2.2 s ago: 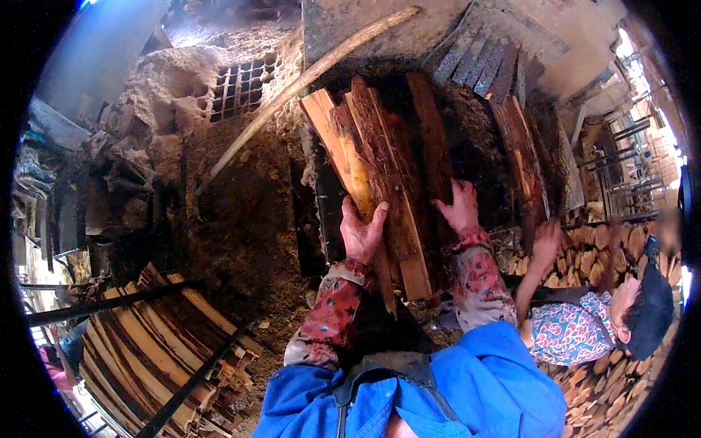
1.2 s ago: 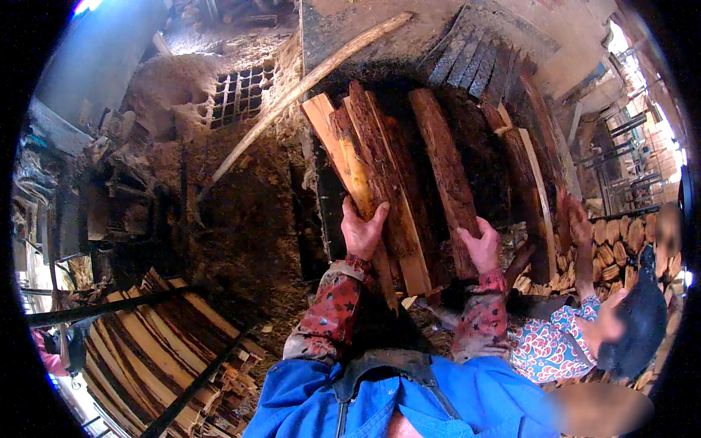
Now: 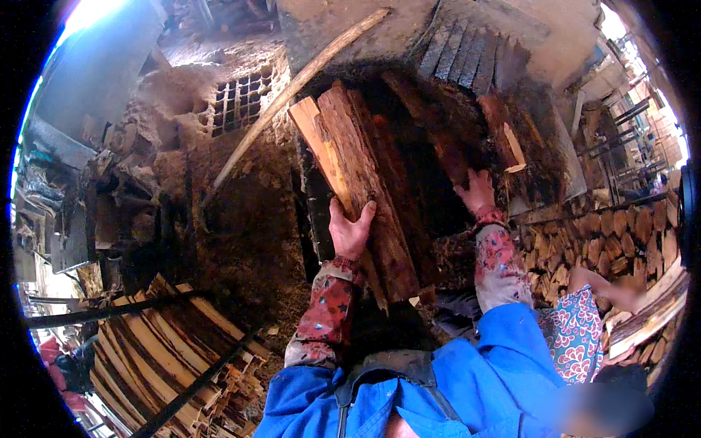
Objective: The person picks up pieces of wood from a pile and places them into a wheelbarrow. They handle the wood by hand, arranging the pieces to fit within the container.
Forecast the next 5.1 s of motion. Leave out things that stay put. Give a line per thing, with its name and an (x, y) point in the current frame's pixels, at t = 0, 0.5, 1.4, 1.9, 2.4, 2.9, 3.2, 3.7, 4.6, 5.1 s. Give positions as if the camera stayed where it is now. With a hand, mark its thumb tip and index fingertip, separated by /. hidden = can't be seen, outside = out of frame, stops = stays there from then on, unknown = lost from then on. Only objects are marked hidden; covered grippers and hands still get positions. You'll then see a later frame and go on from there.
dark bark-covered slab: (435, 129) (433, 148) (397, 149) (395, 145) (393, 173) (392, 180) (392, 180) (392, 180) hidden hidden
bark slab with pale patches at its ends: hidden hidden hidden hidden (435, 174) (432, 171) (434, 179) (438, 176) (378, 191) (387, 177)
narrow dark wood slab: hidden hidden hidden hidden hidden hidden hidden hidden (410, 158) (413, 142)
right hand: (457, 190)/(472, 167) (436, 203)/(455, 183) (409, 234)/(420, 216) (423, 198)/(439, 173) (409, 234)/(428, 209) (450, 221)/(468, 203) (450, 234)/(468, 221) (453, 230)/(467, 219) (406, 245)/(418, 223) (444, 202)/(449, 182)

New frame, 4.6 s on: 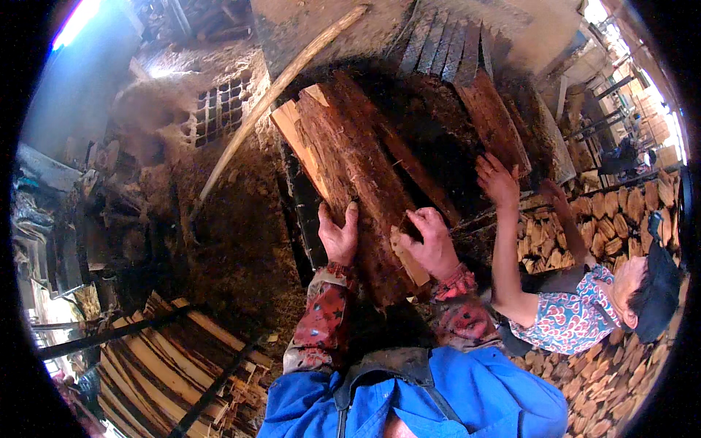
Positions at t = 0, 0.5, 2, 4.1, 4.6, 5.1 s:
bundle of wood slabs: (353, 193) (360, 182) (367, 175) (365, 176) (361, 175) (366, 169)
bark slab with pale patches at its ends: (370, 184) (374, 167) stops
narrow dark wood slab: (400, 148) (401, 133) (403, 156) (403, 156) hidden hidden
pale flat wood plank: hidden hidden (407, 101) (437, 131) (379, 140) (384, 143)
left hand: (352, 205)/(329, 199) (358, 194)/(334, 189) (360, 190)/(335, 186) (359, 192)/(338, 188) (359, 191)/(335, 187) (362, 184)/(341, 180)
right hand: (403, 236)/(413, 213) (436, 191)/(440, 170) (439, 144)/(446, 122) (458, 157)/(461, 150) (398, 164)/(410, 147) (411, 163)/(420, 163)

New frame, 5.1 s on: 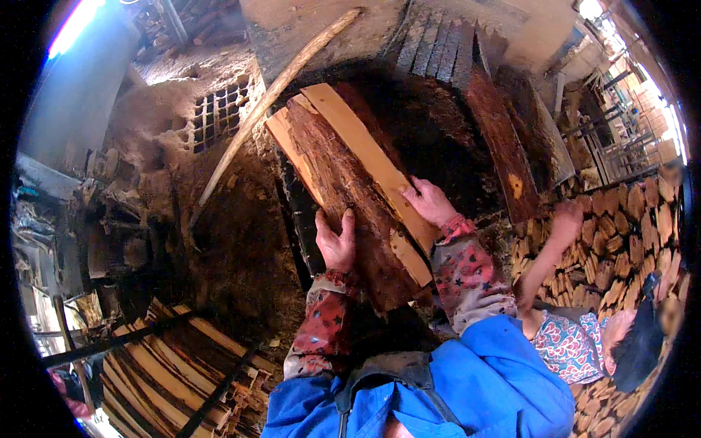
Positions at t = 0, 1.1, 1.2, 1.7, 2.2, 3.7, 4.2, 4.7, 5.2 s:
bundle of wood slabs: (353, 195) (352, 202) (354, 202) (358, 190) (360, 192) (359, 195) (361, 195) (358, 197) (353, 230)
bark slab with pale patches at its ends: (357, 191) (357, 191) (357, 191) (357, 191) (357, 191) (357, 191) (357, 191) (357, 191) (353, 224)
pale flat wood plank: (372, 162) (373, 170) (375, 170) (382, 161) (383, 169) (383, 169) (383, 169) (383, 169) (377, 210)
thin dark wood strip: hidden hidden hidden (464, 115) (415, 137) (408, 130) (413, 125) (394, 136) (386, 173)
left hand: (348, 212)/(328, 206) (346, 221)/(322, 212) (347, 220)/(324, 211) (350, 208)/(326, 202) (349, 211)/(327, 206) (345, 214)/(326, 206) (345, 215)/(325, 209) (348, 213)/(325, 209) (343, 258)/(318, 249)
right hand: (399, 187)/(410, 184) (407, 210)/(416, 194) (410, 213)/(419, 197) (426, 202)/(433, 186) (444, 183)/(450, 162) (438, 184)/(439, 170) (447, 169)/(447, 149) (406, 171)/(412, 161) (403, 223)/(411, 201)

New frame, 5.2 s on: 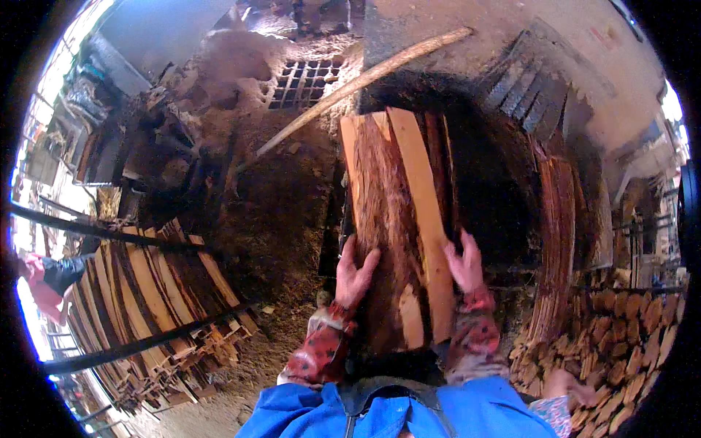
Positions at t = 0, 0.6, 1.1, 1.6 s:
bundle of wood slabs: (396, 230) (386, 254) (376, 265) (375, 267)
bark slab with pale patches at its ends: (399, 224) (387, 251) (378, 260) (378, 262)
pale flat wood plank: (427, 219) (410, 245) (401, 262) (394, 265)
thin dark wood strip: (450, 186) (432, 213) (427, 231) (417, 233)
left hand: (376, 250)/(356, 234) (354, 280)/(368, 279) (342, 273)/(362, 277) (355, 306)/(357, 285)
right hand: (445, 243)/(459, 226) (428, 277)/(438, 263) (426, 282)/(427, 285) (411, 286)/(421, 278)

